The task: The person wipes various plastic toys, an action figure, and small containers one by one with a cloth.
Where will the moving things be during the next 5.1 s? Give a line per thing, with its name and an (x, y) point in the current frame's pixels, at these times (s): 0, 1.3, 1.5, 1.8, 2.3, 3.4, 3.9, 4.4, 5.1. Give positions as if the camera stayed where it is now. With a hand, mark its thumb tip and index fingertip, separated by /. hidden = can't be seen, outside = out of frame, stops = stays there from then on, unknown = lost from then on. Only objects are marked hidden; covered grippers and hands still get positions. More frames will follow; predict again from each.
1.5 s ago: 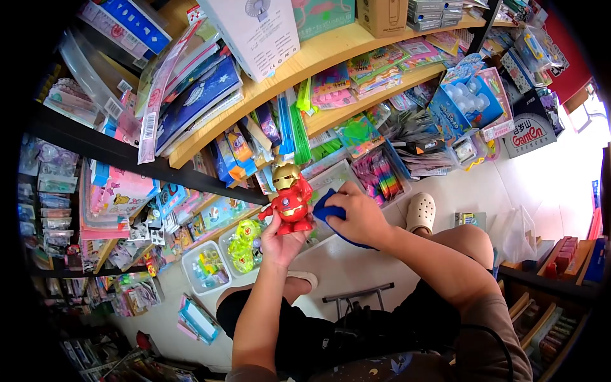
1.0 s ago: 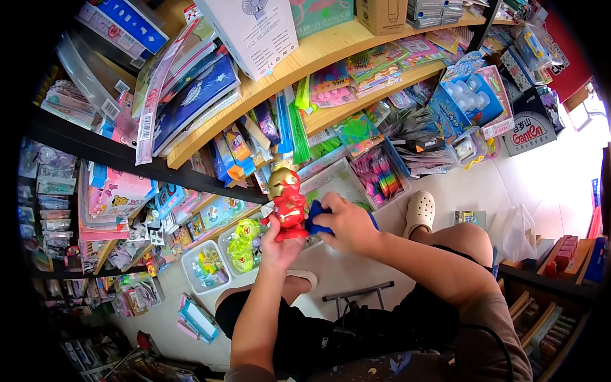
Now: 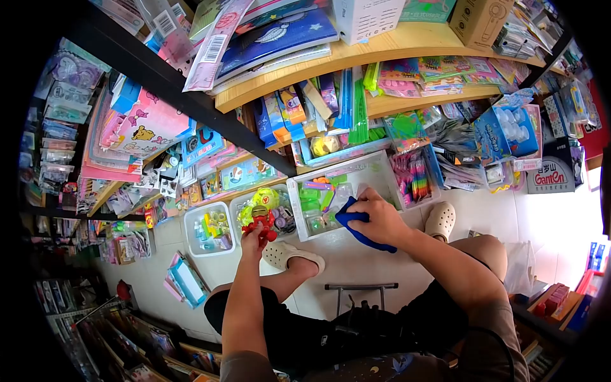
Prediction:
red and gold Iron Man figure: (261, 223) (270, 200) stops
blue cloth: (359, 225) (398, 253) (394, 250) (385, 263) (390, 259) (415, 267) (418, 241) (444, 218) (457, 183)
left hand: (258, 222)/(258, 224) (369, 257)/(370, 250) (377, 266)/(378, 262) (390, 273)/(387, 261) (385, 264)/(377, 262) (400, 250)/(410, 246) (430, 256)/(426, 229) (365, 211)/(367, 208) (366, 199)/(350, 198)
right hand: (354, 223)/(350, 213) (390, 245)/(390, 233) (390, 245)/(391, 233) (397, 273)/(393, 258) (406, 265)/(407, 249) (409, 242)/(399, 239) (421, 219)/(400, 221) (428, 226)/(428, 207) (443, 181)/(452, 172)

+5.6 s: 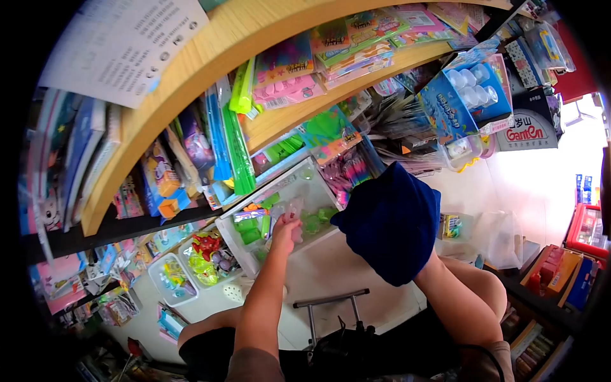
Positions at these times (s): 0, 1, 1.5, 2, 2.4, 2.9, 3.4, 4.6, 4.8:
blue cloth: (390, 223) (302, 330) (275, 362) (283, 375) (293, 339) (305, 333) (298, 348) (291, 352) (300, 336)
small translucent pink box: (294, 209) (280, 324) (245, 341) (222, 361) (261, 349) (297, 353) (275, 353) (252, 298) (232, 290)
left hand: (297, 221)/(293, 213) (272, 333)/(269, 319) (240, 341)/(252, 341) (212, 367)/(212, 353) (261, 355)/(258, 343) (309, 361)/(301, 346) (289, 358)/(274, 349) (254, 296)/(254, 297) (237, 291)/(235, 287)
right hand: (369, 222)/(381, 204) (293, 309)/(267, 318) (258, 356)/(258, 356) (267, 367)/(254, 365) (284, 333)/(286, 319) (303, 323)/(299, 312) (316, 328)/(277, 333) (285, 342)/(279, 351) (299, 323)/(288, 332)

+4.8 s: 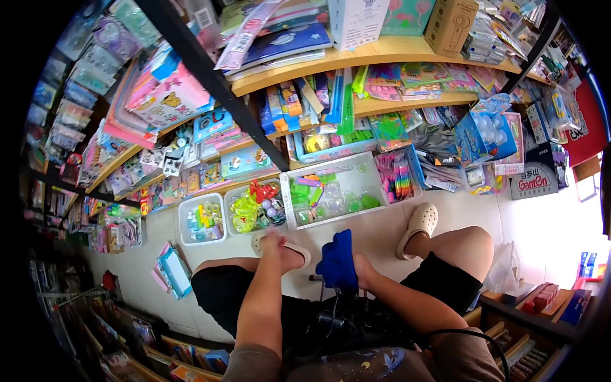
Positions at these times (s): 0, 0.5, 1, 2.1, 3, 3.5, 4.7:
blue cloth: (338, 261) (370, 247) (373, 240) (379, 234) (347, 255) (347, 239) (358, 232)
small translucent pink box: (270, 233) (258, 209) (259, 209) (259, 209) (259, 209) hidden hidden
small clear bluish box: (304, 216) (304, 216) hidden (371, 235) (297, 211) (266, 201) (272, 207)
left hand: (276, 234)/(274, 231) (268, 207)/(262, 209) (309, 208)/(307, 209) (365, 239)/(361, 222) (311, 225)/(320, 228) (264, 207)/(259, 198) (306, 194)/(304, 186)
right hand: (343, 245)/(329, 255) (381, 230)/(363, 231) (386, 228)/(369, 229) (395, 218)/(375, 220) (353, 244)/(340, 251) (357, 225)/(344, 237) (372, 222)/(360, 230)

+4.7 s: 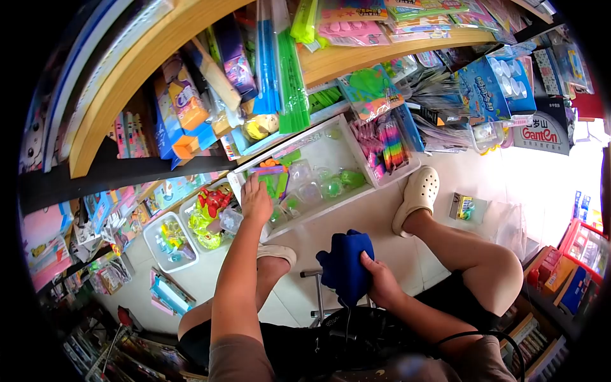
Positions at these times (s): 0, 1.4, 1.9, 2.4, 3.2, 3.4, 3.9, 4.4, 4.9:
blue cloth: (347, 265) (353, 259) (368, 244) (369, 245) (337, 285) (336, 280) (349, 265) (363, 254) (364, 261)
purple plastic stick toy: (268, 170) (274, 176) (349, 210) (367, 256) (221, 241) (203, 231) (204, 219) stops
pink pen in clear sleeve: (286, 151) (286, 151) (286, 151) (286, 151) (286, 151) (286, 151) (286, 151) (298, 152) (338, 195)
left hand: (267, 196)/(261, 185) (286, 180)/(284, 179) (351, 232)/(346, 216) (364, 271)/(359, 269) (220, 241)/(225, 243) (204, 232)/(207, 232) (286, 175)/(280, 165) (289, 160)/(289, 157) (298, 217)/(298, 199)
right hand: (364, 252)/(348, 259) (369, 247)/(352, 253) (379, 236)/(367, 234) (392, 231)/(366, 232) (341, 272)/(332, 272) (341, 264)/(335, 268) (362, 252)/(350, 260) (377, 244)/(362, 253) (374, 247)/(371, 248)

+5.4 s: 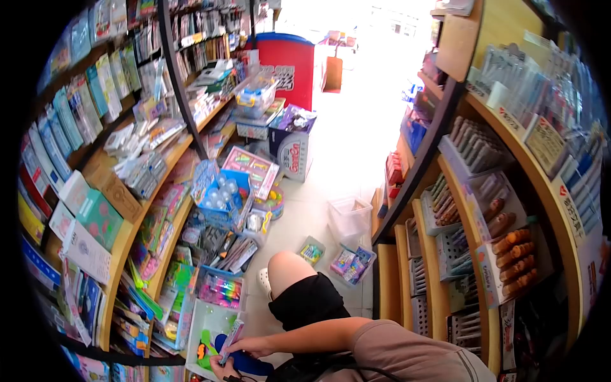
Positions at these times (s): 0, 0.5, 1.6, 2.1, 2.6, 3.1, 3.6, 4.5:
blue cloth: (246, 360) (228, 335) (220, 348) (222, 360) (224, 358) (248, 353) (231, 344) (179, 277)
pink pen in clear sleeve: (230, 341) (230, 343) (507, 97) hidden hidden hidden hidden hidden
left hand: (228, 358)/(219, 355) (228, 349)/(219, 341) (211, 354)/(204, 346) (211, 360)/(203, 356) (212, 361)/(209, 353) (242, 355)/(237, 355) (238, 349)/(229, 342) (228, 352)/(229, 349)
right hand: (226, 349)/(224, 350) (229, 323)/(229, 317) (519, 110)/(519, 98) (492, 94)/(494, 89) (220, 350)/(215, 344) (239, 344)/(242, 341) (241, 341)/(240, 344) (173, 284)/(167, 274)

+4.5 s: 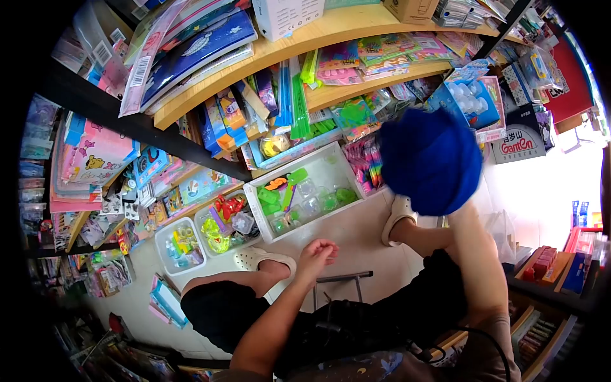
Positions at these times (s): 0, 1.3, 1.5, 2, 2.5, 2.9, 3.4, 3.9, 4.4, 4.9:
blue cloth: (431, 160) (455, 137) (454, 136) (447, 144) (406, 217) (407, 220) (417, 229) (498, 246) (435, 270) (444, 249)
clear box with green toy: (310, 206) hidden hidden (308, 210) (315, 224) (352, 232) (345, 236) (333, 245) (323, 244) (319, 238)
small clear plastic packet: hidden hidden hidden (316, 205) (332, 208) (375, 205) (411, 184) (524, 233) hidden hidden
left hand: (330, 246)/(334, 245) (341, 199)/(319, 194) (328, 199)/(311, 197) (300, 202)/(307, 200) (306, 214)/(324, 209) (343, 217)/(359, 219) (336, 229)/(349, 222) (328, 241)/(344, 227) (321, 238)/(332, 226) (314, 229)/(328, 224)
right hand: (409, 154)/(412, 132) (438, 135)/(437, 121) (436, 135)/(436, 120) (439, 135)/(437, 122) (393, 199)/(395, 188) (388, 209)/(378, 193) (413, 195)/(412, 193) (523, 232)/(513, 234) (450, 249)/(445, 253) (460, 230)/(456, 240)

